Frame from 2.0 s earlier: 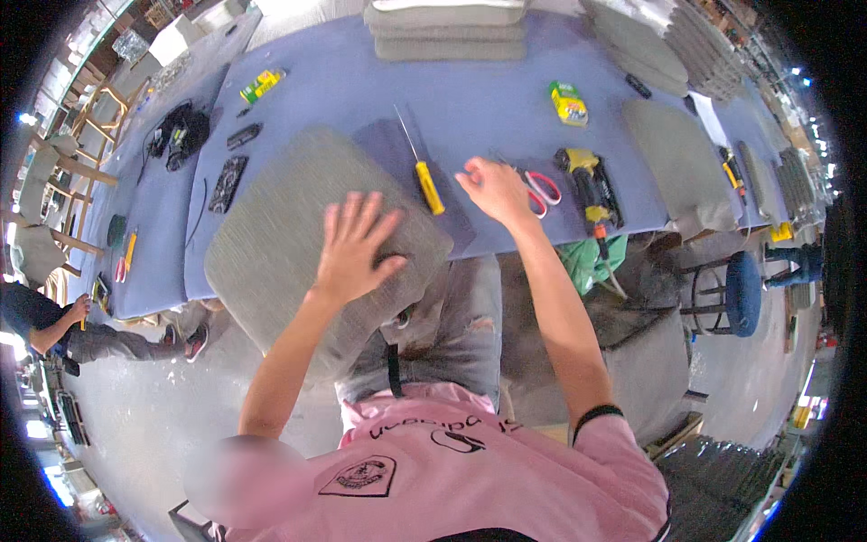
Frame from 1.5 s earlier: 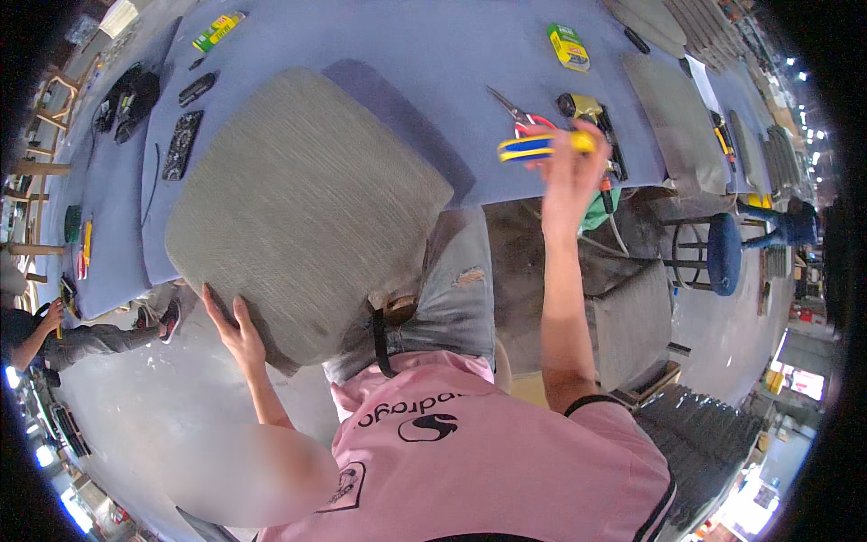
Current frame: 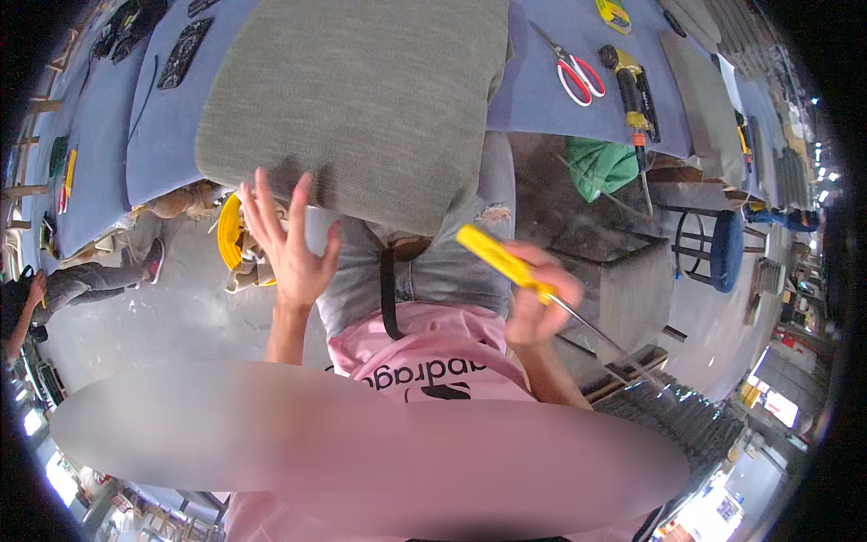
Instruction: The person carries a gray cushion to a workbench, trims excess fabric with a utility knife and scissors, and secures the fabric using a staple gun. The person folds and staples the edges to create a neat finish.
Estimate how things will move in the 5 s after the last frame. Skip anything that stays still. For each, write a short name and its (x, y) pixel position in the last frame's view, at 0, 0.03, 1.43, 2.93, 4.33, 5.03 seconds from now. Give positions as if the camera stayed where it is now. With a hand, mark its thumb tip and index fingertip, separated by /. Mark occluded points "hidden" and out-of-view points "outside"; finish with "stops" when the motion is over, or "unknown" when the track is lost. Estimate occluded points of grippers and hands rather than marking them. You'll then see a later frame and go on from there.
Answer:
gray fabric seat cushion: (352, 102) (354, 102) (329, 9) (342, 55) (342, 62) (327, 56)
yellow and black staple gun: (630, 89) (630, 89) (630, 89) (630, 89) (439, 198) (580, 138)
yellow-handled screwdriver: (542, 289) (561, 306) (550, 45) stops
right hand: (511, 294)/(533, 273) (514, 302)/(537, 283) (318, 230)/(321, 199) (413, 154)/(420, 182) (428, 227)/(438, 190) (559, 150)/(579, 130)

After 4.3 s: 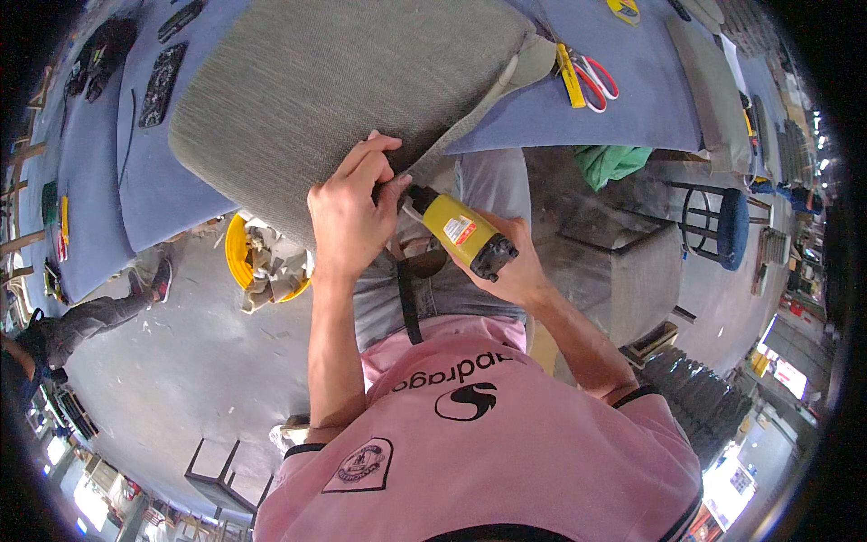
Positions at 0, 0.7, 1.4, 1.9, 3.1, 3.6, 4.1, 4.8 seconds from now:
gray fabric seat cushion: (345, 95) (327, 89) (329, 93) (334, 93) (340, 99) (344, 98) (349, 97) (351, 85)
yellow and black staple gun: (461, 230) (598, 157) (654, 94) (654, 94) (494, 210) (486, 202) (549, 212) (531, 171)
left hand: (398, 177)/(379, 182) (324, 232)/(313, 235) (439, 144)/(434, 138) (435, 157)/(442, 130) (425, 138)/(441, 93) (435, 140)/(446, 95) (489, 113)/(472, 102) (493, 103)/(479, 99)
right hand: (450, 257)/(458, 220) (576, 170)/(594, 144) (457, 169)/(455, 197) (450, 158)/(445, 176) (468, 240)/(479, 200) (461, 235)/(475, 197) (507, 240)/(533, 195) (498, 210)/(515, 172)

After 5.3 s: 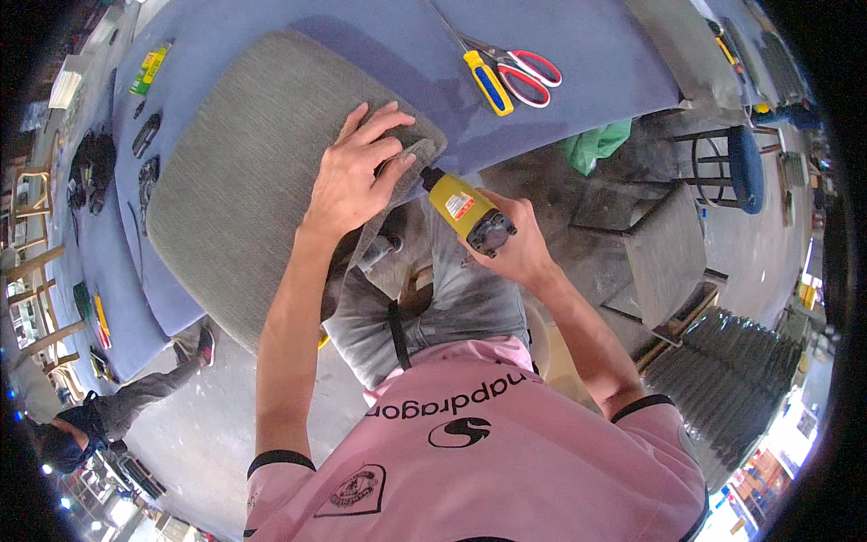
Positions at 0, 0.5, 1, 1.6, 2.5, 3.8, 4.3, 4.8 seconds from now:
gray fabric seat cushion: (282, 176) (279, 178) (281, 177) (278, 184) (272, 188) (269, 196) stops
yellow and black staple gun: (466, 210) (461, 203) (458, 215) (449, 218) (444, 226) (430, 245) (425, 239) (423, 253)
left hand: (407, 160)/(389, 163) (408, 167)/(389, 168) (404, 167)/(385, 172) (394, 170)/(375, 173) (396, 178)/(375, 180) (370, 199)/(346, 201) stops
right hand: (457, 246)/(469, 195) (456, 240)/(464, 188) (447, 253)/(465, 197) (448, 252)/(459, 196) (438, 261)/(454, 215) (424, 270)/(456, 223) (422, 266)/(450, 222) (426, 286)/(438, 231)

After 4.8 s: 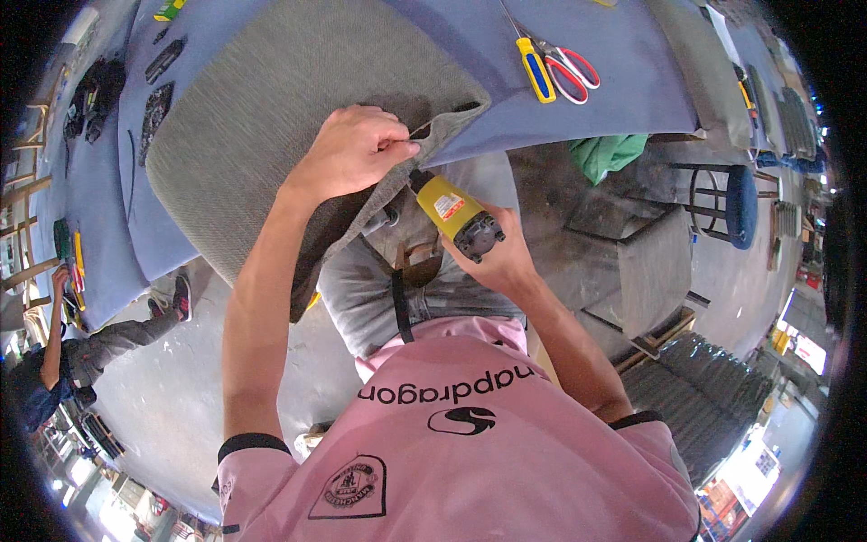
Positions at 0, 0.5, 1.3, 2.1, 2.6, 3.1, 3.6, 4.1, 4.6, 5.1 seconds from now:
gray fabric seat cushion: (303, 133) (297, 126) (294, 127) (292, 133) (289, 137) (292, 143) (302, 115) (312, 114) (315, 106) (317, 121)
yellow and black staple gun: (455, 213) (459, 205) (454, 217) (445, 215) (439, 215) (438, 231) (480, 213) (456, 210) (452, 208) (448, 225)
left hand: (413, 150)/(385, 148) (406, 168)/(375, 163) (392, 176)/(364, 171) (382, 191)/(350, 184) (380, 185)/(350, 180) (377, 195)/(347, 190) (419, 146)/(384, 147) (395, 165)/(364, 158) (401, 168)/(375, 165) (389, 191)/(356, 188)
right hand: (443, 251)/(462, 199) (442, 245)/(471, 195) (434, 250)/(464, 213) (424, 256)/(458, 212) (419, 253)/(449, 213) (420, 268)/(444, 231) (462, 248)/(492, 214) (443, 243)/(470, 196) (446, 244)/(466, 194) (443, 260)/(460, 206)

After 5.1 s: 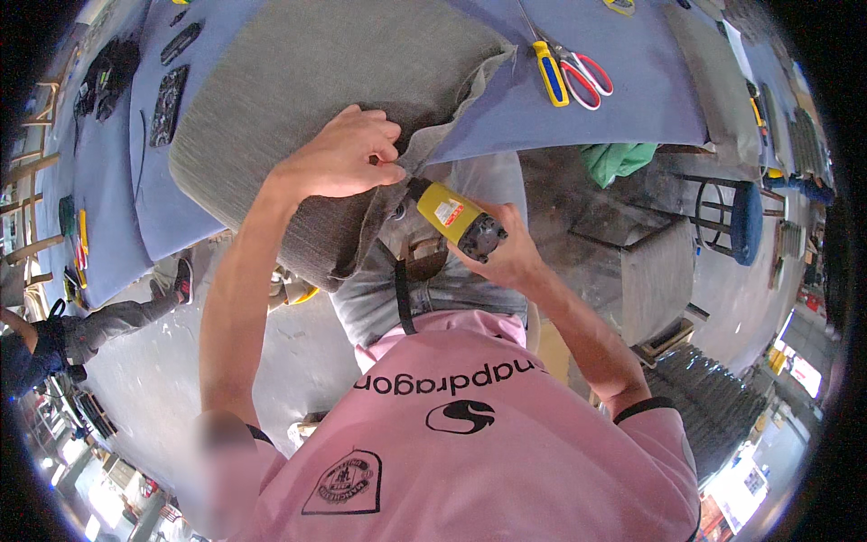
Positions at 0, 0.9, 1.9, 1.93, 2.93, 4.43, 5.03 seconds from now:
gray fabric seat cushion: (332, 108) (327, 104) (329, 114) (328, 114) (344, 94) (342, 99) (337, 107)
yellow and black staple gun: (455, 218) (448, 219) (440, 243) (439, 243) (467, 235) (454, 236) (449, 252)
left hand: (399, 181)/(366, 176) (397, 186)/(365, 181) (380, 203)/(351, 196) (379, 202)/(351, 195) (396, 185)/(368, 178) (408, 183)/(373, 186) (397, 201)/(367, 194)
right hand: (447, 252)/(468, 201) (439, 256)/(455, 209) (431, 271)/(450, 223) (430, 273)/(447, 225) (465, 260)/(472, 208) (453, 272)/(459, 217) (449, 276)/(447, 226)

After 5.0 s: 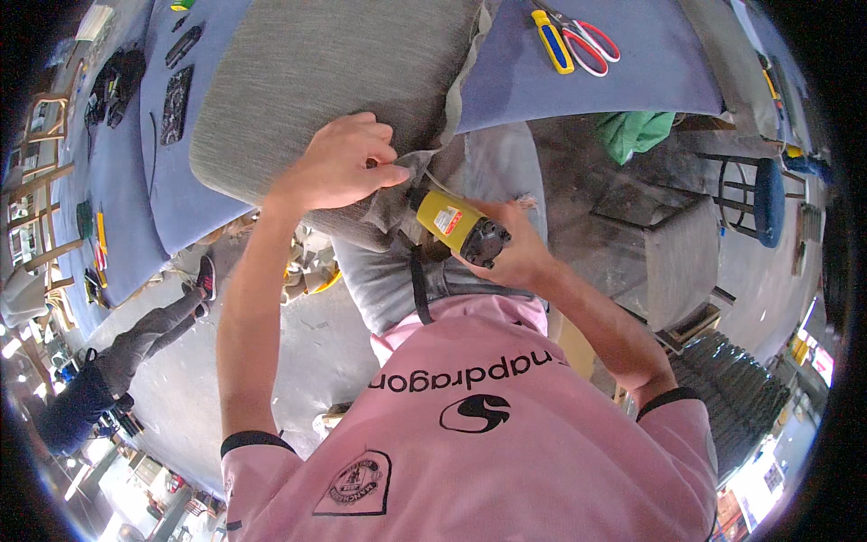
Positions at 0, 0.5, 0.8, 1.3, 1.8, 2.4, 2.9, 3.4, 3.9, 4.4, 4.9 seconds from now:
gray fabric seat cushion: (336, 88) (334, 86) (334, 91) (331, 91) (331, 99) (328, 97) (337, 103) (323, 89) (331, 72) (288, 228) (402, 175)
yellow and black staple gun: (458, 226) (465, 229) (456, 233) (459, 239) (451, 242) (462, 244) (446, 245) (591, 155) (644, 44) stops
left hand: (403, 177)/(373, 172) (394, 193)/(358, 185) (395, 189)/(362, 184) (388, 207)/(353, 206) (383, 209)/(353, 208) (387, 207)/(352, 204) (386, 205)/(358, 204) (386, 233)/(360, 173) (364, 227)/(363, 180) (120, 414)/(94, 359) (268, 170)/(234, 162)
right hand: (460, 253)/(456, 201) (464, 259)/(461, 208) (455, 263)/(449, 213) (457, 269)/(459, 221) (449, 269)/(445, 225) (448, 284)/(468, 236) (438, 278)/(442, 236) (556, 175)/(571, 168) (607, 61)/(619, 33) (632, 133)/(669, 81) (549, 23)/(566, 23)

